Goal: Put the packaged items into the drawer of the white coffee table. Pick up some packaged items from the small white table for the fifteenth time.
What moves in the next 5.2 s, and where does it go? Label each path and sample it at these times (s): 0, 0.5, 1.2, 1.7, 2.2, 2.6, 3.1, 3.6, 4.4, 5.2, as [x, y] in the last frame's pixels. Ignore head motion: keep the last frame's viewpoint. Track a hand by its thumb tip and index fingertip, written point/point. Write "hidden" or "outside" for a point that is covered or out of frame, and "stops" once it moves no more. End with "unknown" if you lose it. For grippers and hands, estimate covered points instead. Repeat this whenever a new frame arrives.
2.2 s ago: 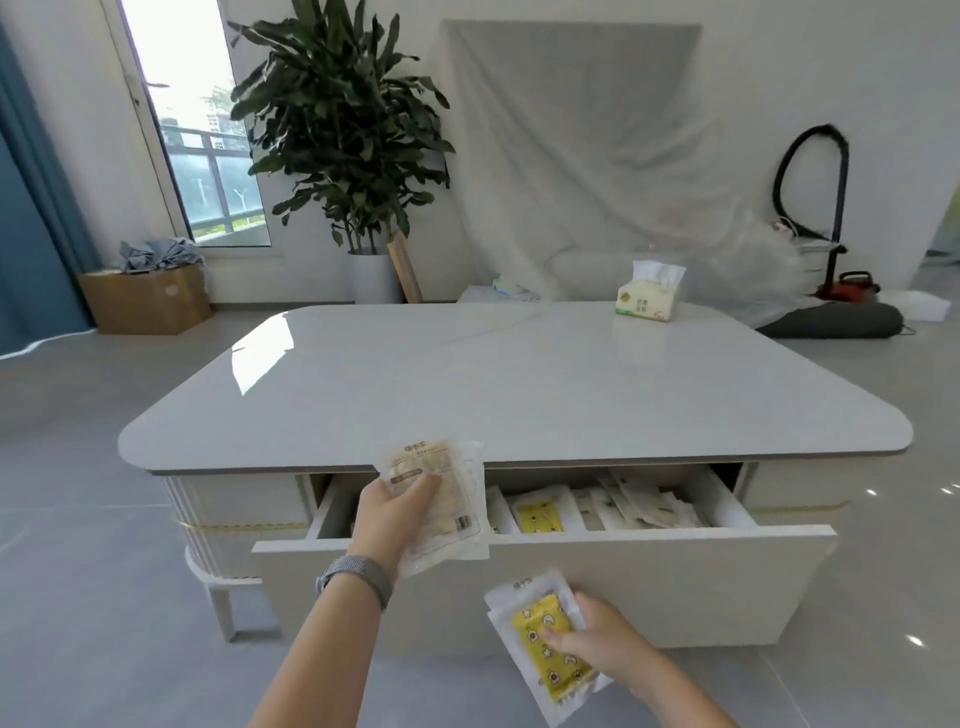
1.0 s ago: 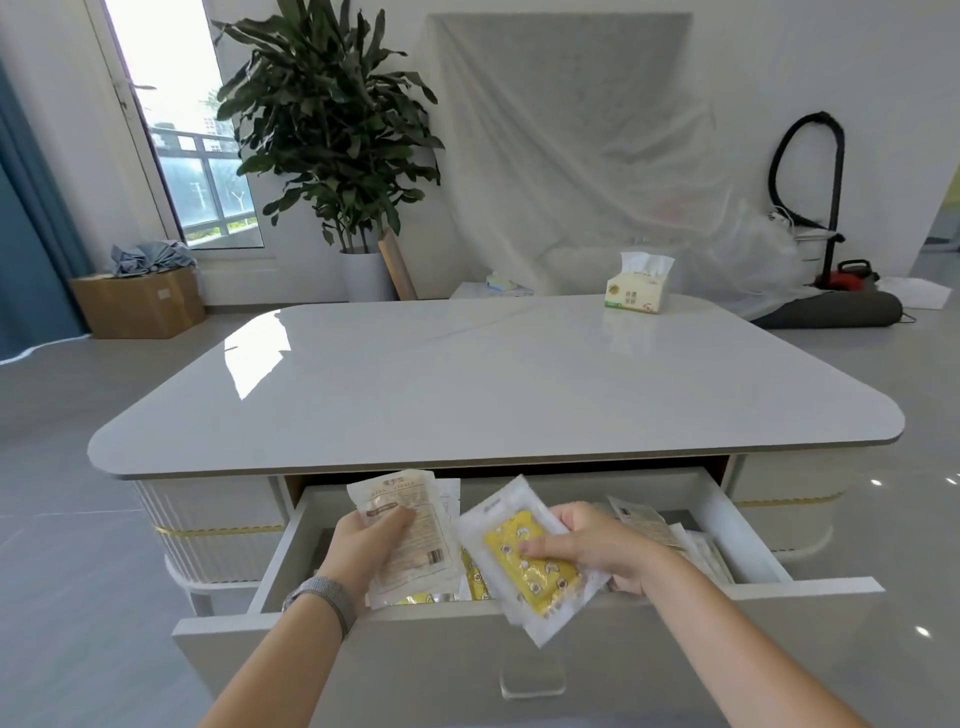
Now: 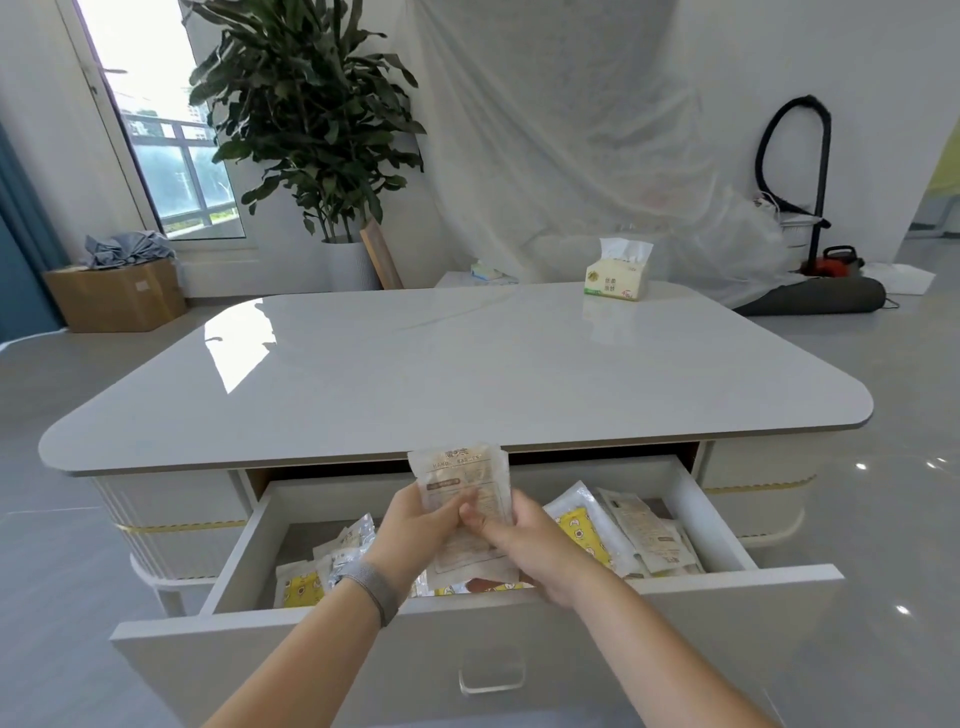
white coffee table drawer: [489, 615] [489, 615] [489, 615] [488, 601] [479, 536] [479, 511] [461, 558] [461, 558] hidden hidden
bunch of beige packets: [465, 506] [633, 492] [651, 512] [665, 528] hidden hidden hidden hidden hidden hidden
left hand: [471, 489]/[478, 482] [450, 542]/[436, 567] [451, 542]/[427, 579] [471, 591]/[451, 511] [435, 516]/[410, 432] [403, 492]/[401, 451] [336, 385]/[346, 371] outside unknown
right hand: [454, 494]/[460, 494] [625, 486]/[636, 488] [575, 507]/[571, 494] [533, 612]/[531, 482] [508, 502]/[538, 413] [537, 461]/[546, 442] [535, 371]/[493, 359] outside unknown

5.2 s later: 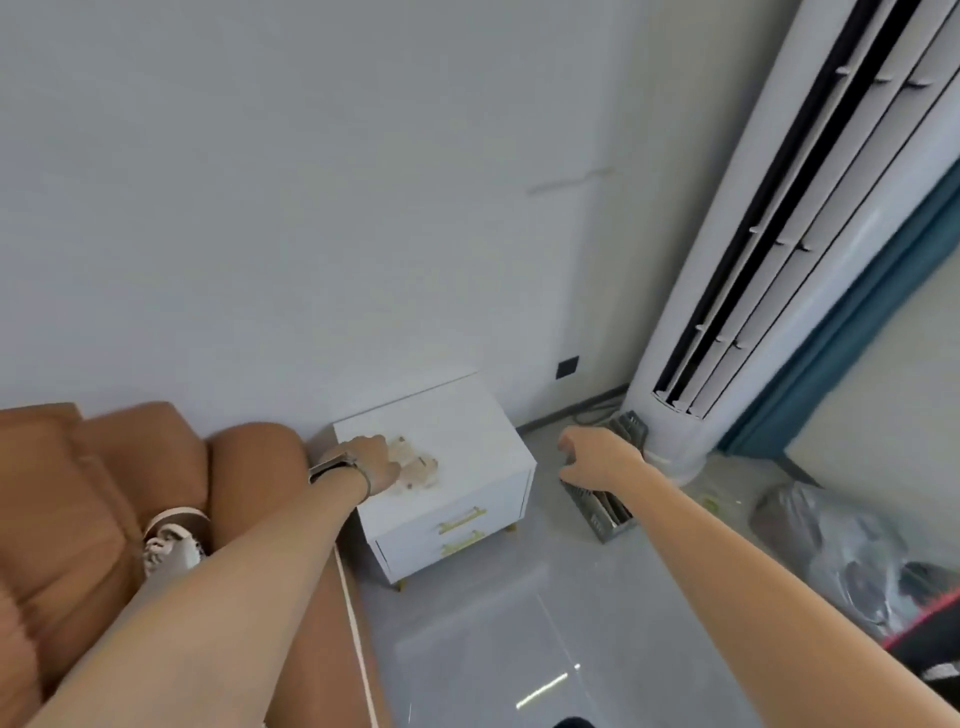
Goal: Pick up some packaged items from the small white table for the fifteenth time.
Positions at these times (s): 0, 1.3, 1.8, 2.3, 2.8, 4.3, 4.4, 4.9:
stack of beige packets with clear edges: [422, 471] [414, 475] [417, 452] [375, 496] [395, 480] [373, 502] [373, 504] [352, 486]
stack of beige packets with clear edges: [401, 452] [401, 452] [401, 452] [401, 452] [401, 452] [402, 465] [403, 457] [409, 416]
left hand: [395, 461]/[382, 450] [397, 481]/[398, 481] [411, 458]/[406, 474] [374, 475]/[376, 482] [392, 466]/[397, 475] [371, 481]/[369, 486] [370, 482]/[369, 486] [346, 463]/[347, 460]
right hand: [561, 469]/[558, 445] [431, 482]/[416, 458] [423, 446]/[424, 444] [416, 483]/[431, 455] [395, 462]/[412, 474] [393, 464]/[399, 459] [390, 453]/[395, 452] [394, 410]/[393, 407]

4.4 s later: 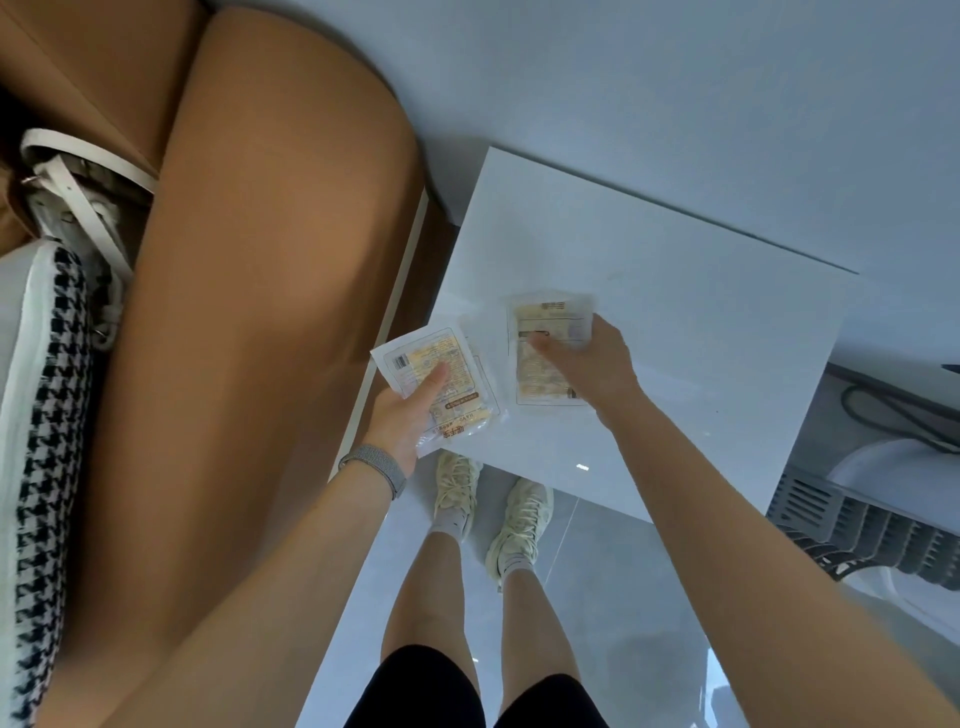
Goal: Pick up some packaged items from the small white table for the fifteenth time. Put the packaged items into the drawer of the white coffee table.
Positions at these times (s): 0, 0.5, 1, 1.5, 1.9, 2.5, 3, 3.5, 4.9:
stack of beige packets with clear edges: [439, 384] [343, 477] hidden hidden hidden hidden outside outside outside
stack of beige packets with clear edges: [549, 350] [627, 448] hidden hidden hidden hidden hidden outside outside
left hand: [452, 367]/[449, 362] [349, 454]/[360, 439] unknown
right hand: [531, 333]/[544, 327] [600, 407]/[609, 376] unknown

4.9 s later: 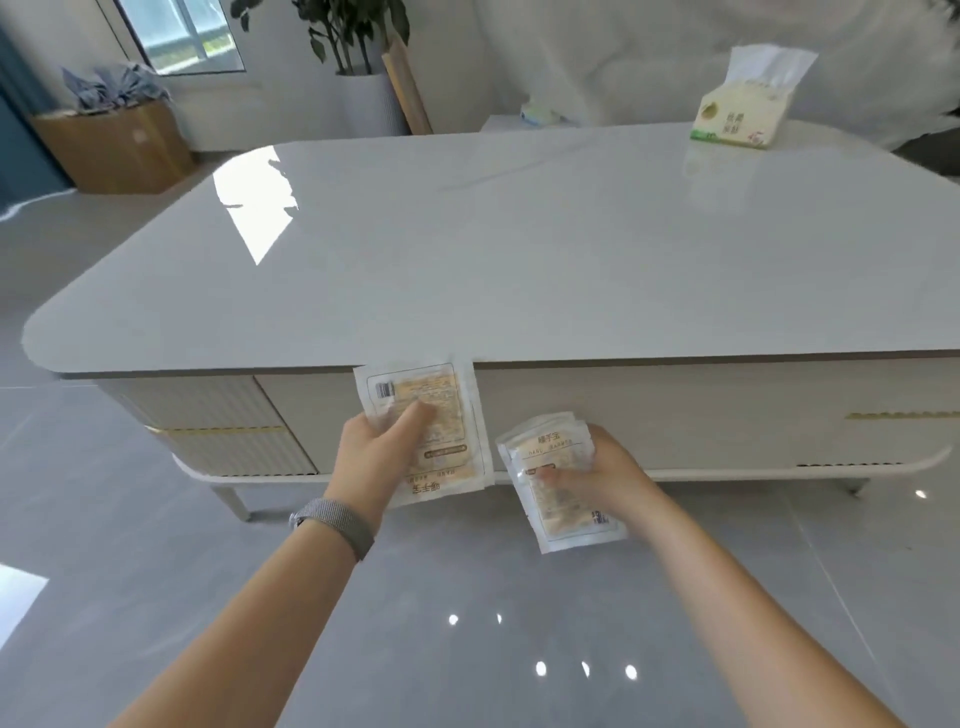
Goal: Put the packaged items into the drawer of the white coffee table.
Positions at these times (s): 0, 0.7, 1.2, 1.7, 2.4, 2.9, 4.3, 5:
white coffee table drawer: [540, 416] [588, 438] [595, 495] [586, 537] [586, 537] [586, 537] [585, 575] [571, 495]
stack of beige packets with clear edges: [427, 429] [456, 445] [418, 488] [429, 502] [316, 418] [300, 420] [430, 486] [430, 486]
stack of beige packets with clear edges: [559, 482] [601, 524] [630, 638] [814, 499] [423, 445] [378, 499] stops
left hand: [431, 408]/[444, 417] [461, 423]/[474, 424] [425, 464]/[447, 458] [440, 480]/[457, 487] [310, 399]/[334, 412] [301, 397]/[311, 402] [349, 595]/[360, 559] [437, 468]/[384, 335]
right hand: [533, 473]/[545, 439] [553, 497]/[559, 487] [572, 593]/[570, 543] [712, 410]/[726, 388] [426, 409]/[448, 403] [421, 380]/[437, 406] [426, 495]/[431, 518] [655, 512]/[686, 371]

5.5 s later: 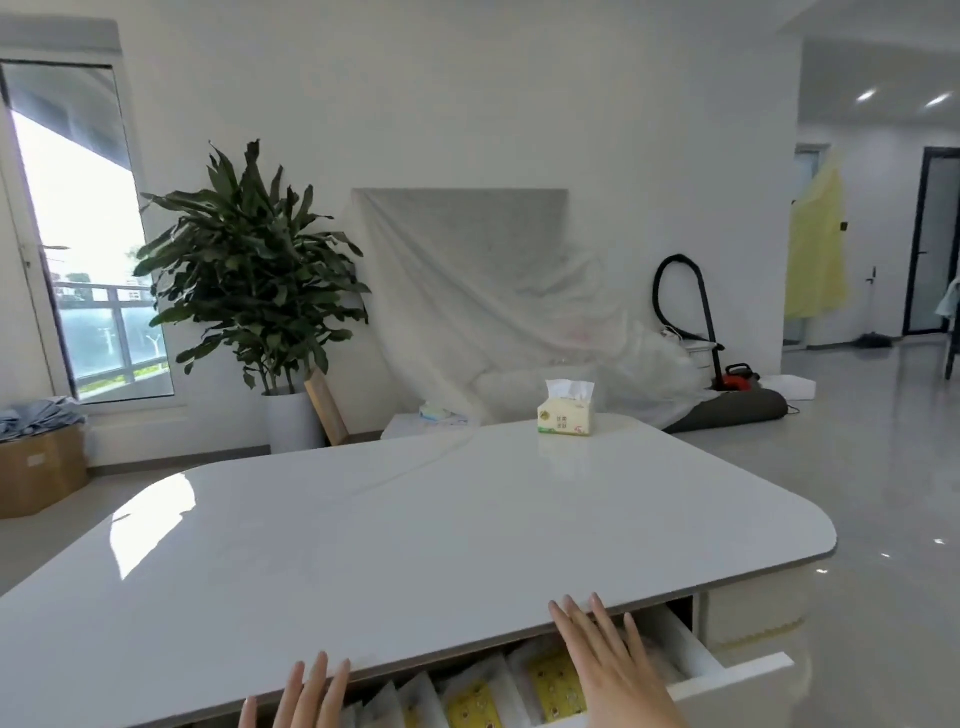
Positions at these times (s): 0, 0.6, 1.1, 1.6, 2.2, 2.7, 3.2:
white coffee table drawer: [502, 708] [493, 690] [467, 718] [462, 726] stops
left hand: [365, 704]/[357, 724] [366, 687]/[351, 679] [333, 703]/[331, 668] outside/[343, 678] outside/[352, 711] [365, 679]/[351, 645] [365, 687]/[352, 647]
right hand: outside/[556, 580] outside/[545, 636] [532, 686]/[551, 625] [537, 692]/[554, 637] [550, 650]/[545, 611] [553, 657]/[549, 613] [555, 659]/[550, 619]

